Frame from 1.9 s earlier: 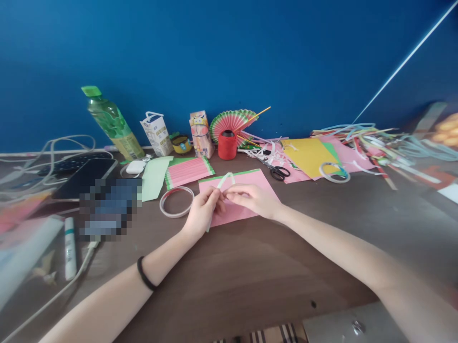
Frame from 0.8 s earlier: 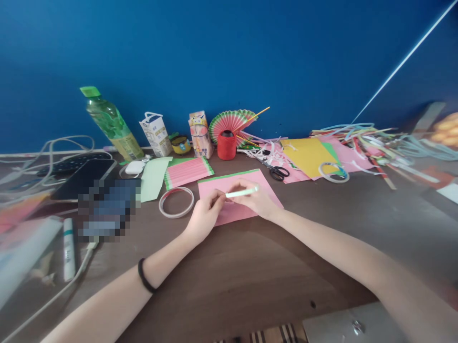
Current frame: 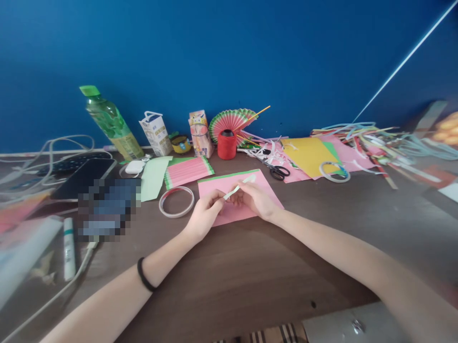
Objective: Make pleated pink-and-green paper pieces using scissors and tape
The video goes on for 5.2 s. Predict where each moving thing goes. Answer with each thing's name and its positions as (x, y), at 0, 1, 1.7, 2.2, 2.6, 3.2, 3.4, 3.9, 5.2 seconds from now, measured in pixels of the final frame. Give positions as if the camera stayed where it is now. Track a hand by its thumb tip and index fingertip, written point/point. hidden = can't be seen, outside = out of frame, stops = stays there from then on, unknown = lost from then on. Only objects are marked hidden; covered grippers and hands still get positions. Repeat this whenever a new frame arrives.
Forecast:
narrow pale green paper strip: (238, 187) (247, 188) (250, 195) (250, 196) (250, 196) (262, 176) (257, 163) (243, 175) (244, 158)
left hand: (225, 200)/(228, 205) (217, 196)/(220, 198) (227, 201)/(229, 205) (228, 201)/(229, 207) (226, 201)/(228, 207) (212, 197)/(213, 201) (211, 196)/(211, 200) (218, 194)/(219, 202) (219, 161)/(223, 163)
right hand: (237, 183)/(234, 196) (235, 193)/(235, 198) (234, 200)/(234, 207) (233, 201)/(235, 208) (233, 200)/(234, 207) (250, 173)/(250, 179) (260, 164)/(261, 169) (242, 174)/(242, 179) (260, 150)/(260, 155)

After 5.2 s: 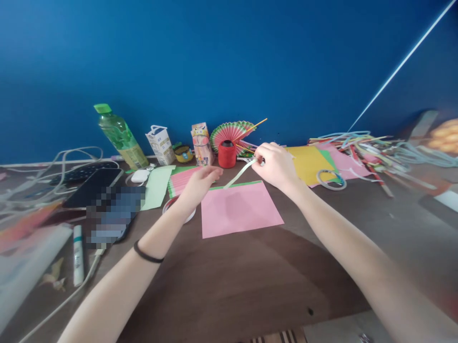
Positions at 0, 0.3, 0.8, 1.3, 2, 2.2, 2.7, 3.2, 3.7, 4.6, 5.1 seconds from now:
narrow pale green paper strip: (243, 169) (241, 168) (233, 184) (232, 190) stops
left hand: (220, 171)/(224, 174) (228, 182)/(229, 183) (211, 192)/(215, 189) (210, 193)/(210, 194) (209, 197)/(209, 197) (208, 193)/(208, 193) (205, 196)/(206, 196) (204, 196)/(204, 198) (204, 196)/(204, 197) (202, 197)/(201, 198) (205, 196)/(207, 196)
right hand: (258, 161)/(258, 165) (251, 165)/(251, 168) (250, 183)/(248, 177) (247, 191)/(245, 190) (243, 185)/(246, 186) (238, 186)/(244, 187) stops

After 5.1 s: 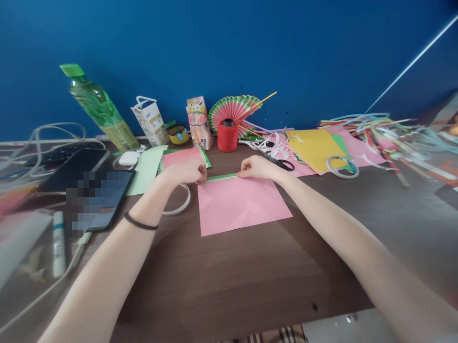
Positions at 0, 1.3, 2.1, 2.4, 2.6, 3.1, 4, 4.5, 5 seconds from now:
left hand: (200, 182)/(203, 183) (226, 177)/(221, 172) stops
right hand: (238, 175)/(244, 176) (241, 176)/(246, 176) (241, 175)/(247, 175) (241, 175)/(251, 175) (248, 173)/(256, 175) (252, 172)/(259, 174) (256, 173)/(264, 174) (262, 172)/(270, 174) (263, 165)/(270, 165)

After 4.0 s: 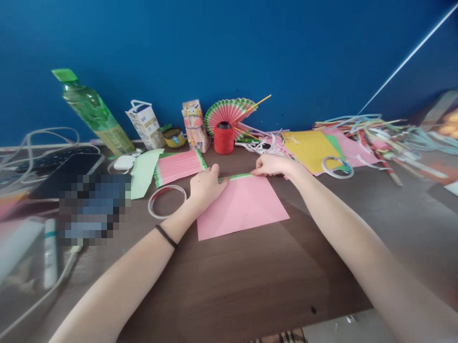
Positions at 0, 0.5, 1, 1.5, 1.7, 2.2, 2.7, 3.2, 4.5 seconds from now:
left hand: (225, 179)/(217, 175) (225, 179)/(217, 176) (225, 178)/(217, 176) (225, 179)/(217, 177) (225, 179)/(217, 176) (225, 179)/(217, 176) (227, 178)/(218, 177) (193, 177)/(192, 181) (191, 191)/(178, 199)
right hand: (253, 175)/(260, 177) (259, 175)/(267, 176) (259, 168)/(267, 167) (259, 176)/(273, 173) (254, 172)/(266, 169) (252, 178)/(267, 174) (241, 176)/(253, 175) (240, 180)/(250, 176) (214, 195)/(209, 175)

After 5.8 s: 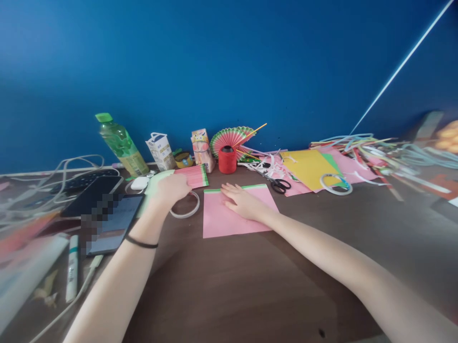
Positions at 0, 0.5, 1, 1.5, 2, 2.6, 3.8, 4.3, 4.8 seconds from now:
pale green paper sheet: (155, 182) (154, 180) (153, 179) (152, 177) (150, 184) (147, 189) (159, 180) stops
bright green paper rectangle: hidden hidden hidden (187, 182) (187, 182) (187, 182) (170, 147) (205, 177) (210, 176)
left hand: (187, 187)/(185, 189) (174, 190)/(176, 182) (171, 184)/(168, 182) (171, 180)/(176, 186) (181, 187)/(181, 183) (180, 183)/(180, 184) (160, 145)/(158, 149) (195, 169)/(197, 168) (199, 168)/(196, 171)
right hand: (224, 203)/(220, 189) (224, 202)/(218, 190) (225, 202)/(220, 190) (224, 202)/(218, 190) (223, 202)/(219, 190) (223, 202)/(218, 190) (224, 202)/(218, 191) (223, 201)/(217, 191) (229, 192)/(221, 185)

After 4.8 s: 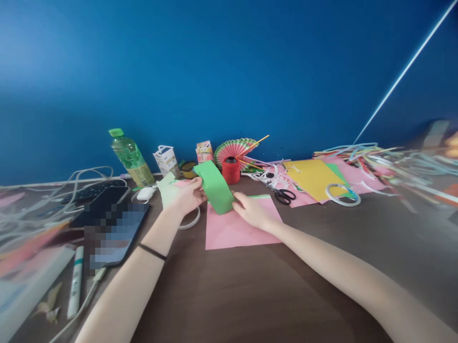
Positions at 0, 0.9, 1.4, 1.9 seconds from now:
left hand: (205, 179)/(201, 182) (207, 177)/(210, 176) (204, 174)/(205, 176) (202, 172)/(202, 173)
right hand: (234, 202)/(226, 195) (267, 192)/(267, 191) (289, 201)/(279, 191) (293, 194)/(281, 185)

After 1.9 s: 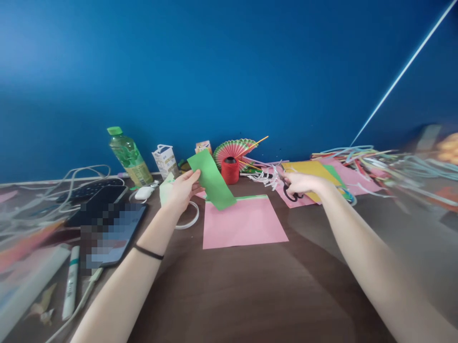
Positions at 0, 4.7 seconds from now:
black-handled scissors: (288, 189) (256, 194)
right hand: (293, 195)/(280, 185) (244, 204)/(249, 200)

